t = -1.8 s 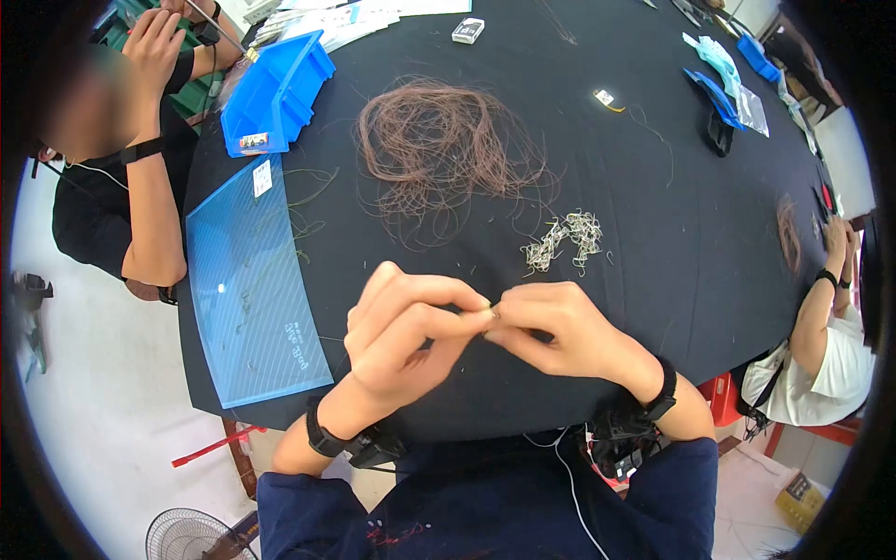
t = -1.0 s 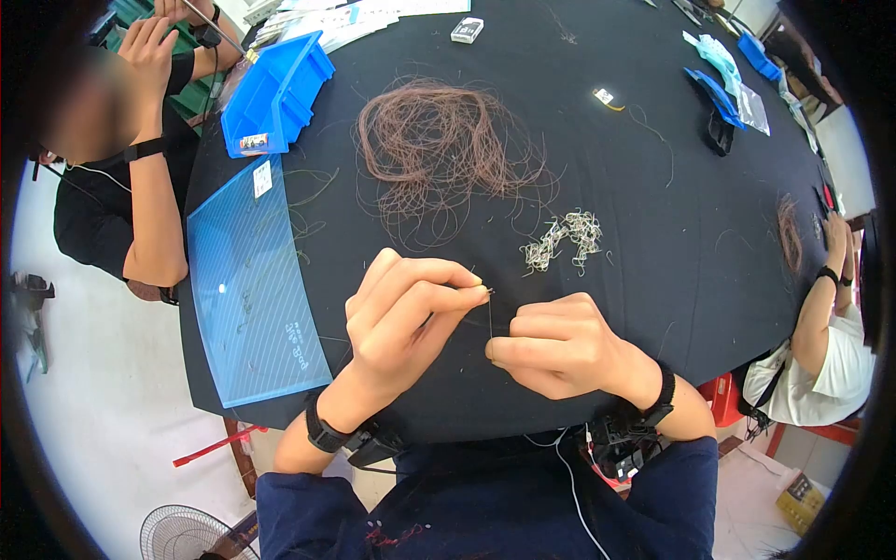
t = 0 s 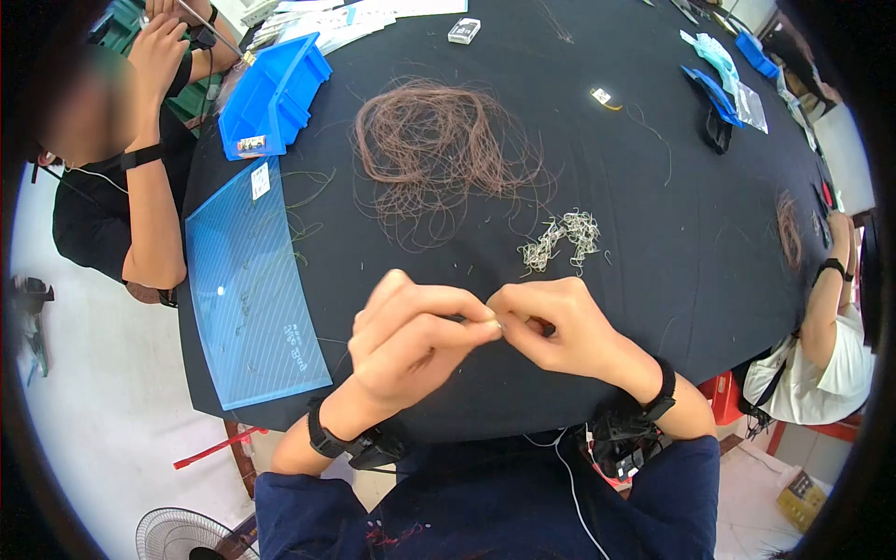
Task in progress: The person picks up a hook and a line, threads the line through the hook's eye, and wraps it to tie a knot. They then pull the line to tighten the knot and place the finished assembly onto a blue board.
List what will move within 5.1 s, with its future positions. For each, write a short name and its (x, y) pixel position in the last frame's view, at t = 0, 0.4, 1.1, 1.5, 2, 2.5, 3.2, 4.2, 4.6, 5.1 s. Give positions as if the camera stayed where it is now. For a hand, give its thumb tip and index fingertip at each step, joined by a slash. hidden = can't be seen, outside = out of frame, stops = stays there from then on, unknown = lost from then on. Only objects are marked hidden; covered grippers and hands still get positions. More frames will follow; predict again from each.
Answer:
small silver fishing hook: (500, 328) (482, 298) (524, 356) (480, 301) (495, 308) (519, 344) (495, 316) (387, 234) (416, 283) (515, 407)
thin brown fishing line: (494, 315) (482, 322) (515, 325) (479, 317) (495, 326) (513, 314) (492, 323) (428, 273) (444, 290) (526, 315)
left hand: (485, 325)/(485, 325) (465, 305)/(464, 301) (505, 355)/(505, 351) (463, 307)/(461, 301) (470, 318)/(479, 308) (504, 344)/(504, 338) (482, 314)/(479, 311) (365, 227)/(375, 222) (404, 278)/(405, 276) (508, 408)/(504, 403)
right hand: (500, 323)/(501, 318) (496, 361)/(487, 356) (514, 295)/(512, 292) (494, 349)/(489, 346) (506, 359)/(501, 363) (517, 289)/(519, 292) (484, 339)/(495, 339) (484, 322)/(472, 312) (492, 307)/(477, 306) (528, 261)/(515, 260)

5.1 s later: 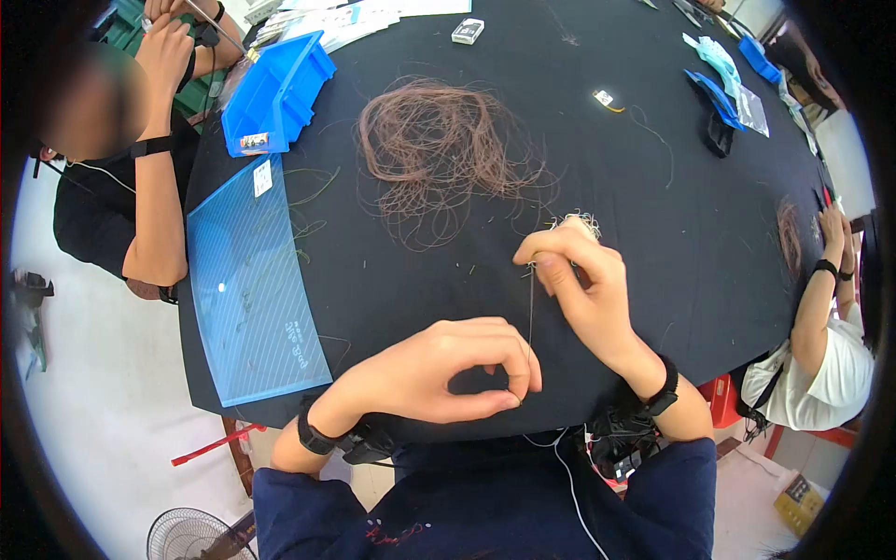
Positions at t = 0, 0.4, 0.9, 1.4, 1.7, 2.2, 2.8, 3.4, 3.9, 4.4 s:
small silver fishing hook: (521, 402) (516, 343) (501, 326) (508, 331) (504, 324) (502, 324) (416, 251) hidden hidden (480, 376)
thin brown fishing line: (532, 311) (505, 266) (479, 287) (478, 273) (476, 277) (479, 284) (474, 265) (481, 136) (513, 214) (500, 383)
left hand: (514, 403)/(509, 398) (497, 344)/(503, 342) (480, 319)/(487, 315) (498, 334)/(492, 320) (491, 323)/(490, 312) (488, 321)/(487, 313) (406, 252)/(399, 247) (230, 188)/(243, 175) (346, 216)/(342, 212) (472, 373)/(480, 324)
right hand: (534, 258)/(521, 256) (586, 231)/(585, 185) (501, 337)/(500, 321) (509, 329)/(510, 324) (508, 324)/(510, 319) (508, 322)/(511, 314) (544, 278)/(548, 273) (731, 174)/(724, 160) (676, 209)/(670, 200) (521, 373)/(515, 363)

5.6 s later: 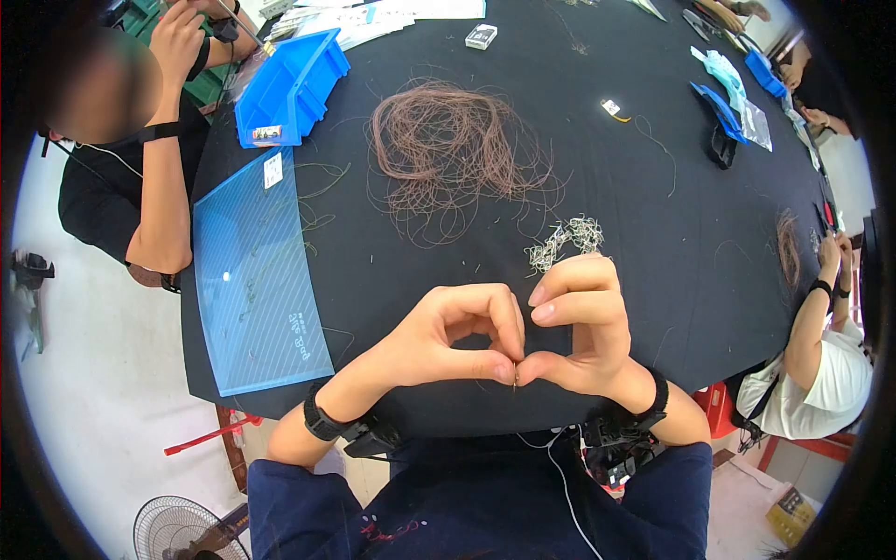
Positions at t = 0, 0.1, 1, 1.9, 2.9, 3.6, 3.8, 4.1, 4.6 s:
small silver fishing hook: (515, 377) (514, 377) (511, 326) (511, 337) (512, 314) (509, 315) (511, 318) stops
thin brown fishing line: (514, 388) (514, 388) (512, 358) (515, 351) stops
left hand: (513, 376)/(507, 355) (510, 377)/(504, 355) (505, 332)/(490, 314) (508, 346)/(497, 326) (501, 322)/(493, 306) (500, 321)/(488, 307) (497, 322)/(495, 304) (495, 331)/(494, 313) (502, 335)/(498, 317)
right hand: (507, 383)/(534, 310) (508, 377)/(534, 310) (515, 324)/(521, 316) (514, 339)/(520, 326) (519, 311)/(526, 296) (518, 316)/(525, 301) (517, 313)/(523, 301) (519, 326)/(527, 306) (519, 326)/(527, 309)

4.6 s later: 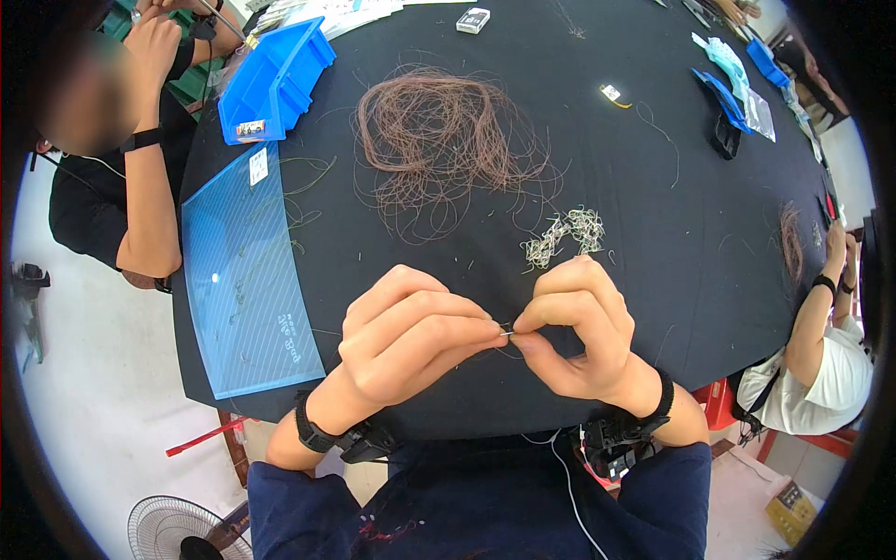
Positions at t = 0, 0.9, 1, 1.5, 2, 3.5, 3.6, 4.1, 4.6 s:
small silver fishing hook: (507, 332) (507, 338) (506, 336) (502, 334) (506, 339) (278, 319) (270, 315) (246, 327) (236, 336)
thin brown fishing line: (510, 354) (510, 351) (510, 350) (506, 340) (508, 343) (360, 314) (350, 312) (322, 326) (305, 339)
left hand: (496, 342)/(491, 325) (496, 349)/(491, 329) (496, 346)/(491, 329) (495, 349)/(478, 332) (498, 351)/(485, 332) (273, 318)/(267, 315) (266, 316)/(260, 314) (240, 331)/(235, 326) (283, 363)/(289, 352)
right hand: (515, 331)/(524, 316) (511, 336)/(523, 321) (513, 336)/(527, 325) (510, 335)/(521, 317) (514, 337)/(521, 324) (484, 325)/(488, 319) (483, 328)/(487, 322) (482, 332)/(486, 330) (483, 338)/(483, 335)

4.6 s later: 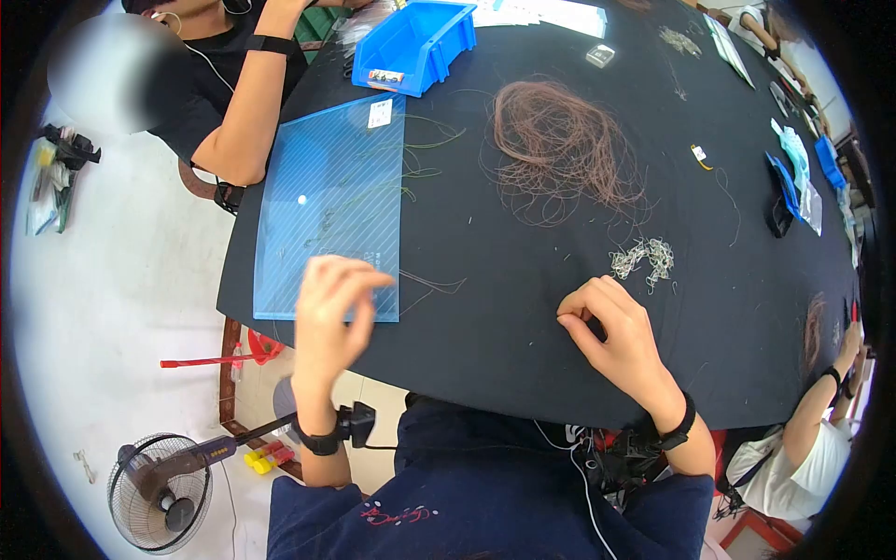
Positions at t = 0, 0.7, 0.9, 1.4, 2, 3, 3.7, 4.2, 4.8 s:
thin brown fishing line with hook attached: hidden hidden hidden hidden hidden (680, 81) (667, 148) (660, 130) (692, 154)
left hand: (367, 291)/(382, 280) (437, 264)/(442, 254) (464, 280)/(472, 267) (559, 297)/(579, 274) (548, 212)/(551, 205) (546, 217)/(571, 197) (551, 221)/(576, 203) (558, 237)/(578, 225) (580, 241)/(605, 201)
right hand: (567, 317)/(572, 313) (569, 318)/(576, 314) (591, 303)/(597, 299) (611, 271)/(616, 203) (585, 300)/(574, 279) (692, 121)/(678, 85) (700, 163)/(679, 144) (665, 173)/(673, 169) (700, 154)/(707, 155)

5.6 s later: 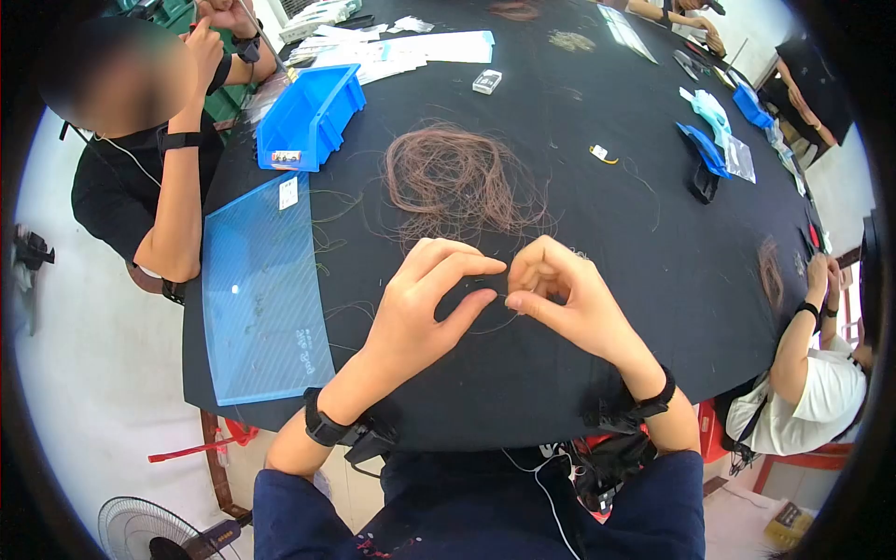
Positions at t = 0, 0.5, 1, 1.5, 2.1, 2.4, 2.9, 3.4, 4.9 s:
thin brown fishing line with hook attached: (497, 325) (498, 320) (505, 317) (507, 317) (515, 310) (570, 319) (512, 343) (512, 344) (499, 354)
small silver fishing hook: hidden hidden hidden hidden hidden hidden (525, 298) (507, 319) (504, 300)
left hand: (487, 299)/(492, 273) (491, 312)/(488, 302) (495, 318)/(491, 307) (494, 318)/(492, 309) (495, 324)/(496, 317) (524, 440)/(523, 434) (490, 317)/(521, 291) (492, 320)/(497, 309) (499, 299)/(498, 284)
right hand: (508, 301)/(517, 282) (505, 320)/(507, 298) (507, 319)/(510, 309) (513, 319)/(517, 308) (525, 300)/(531, 291) (590, 221)/(590, 216) (550, 264)/(553, 255) (535, 291)/(540, 283) (513, 304)/(521, 297)

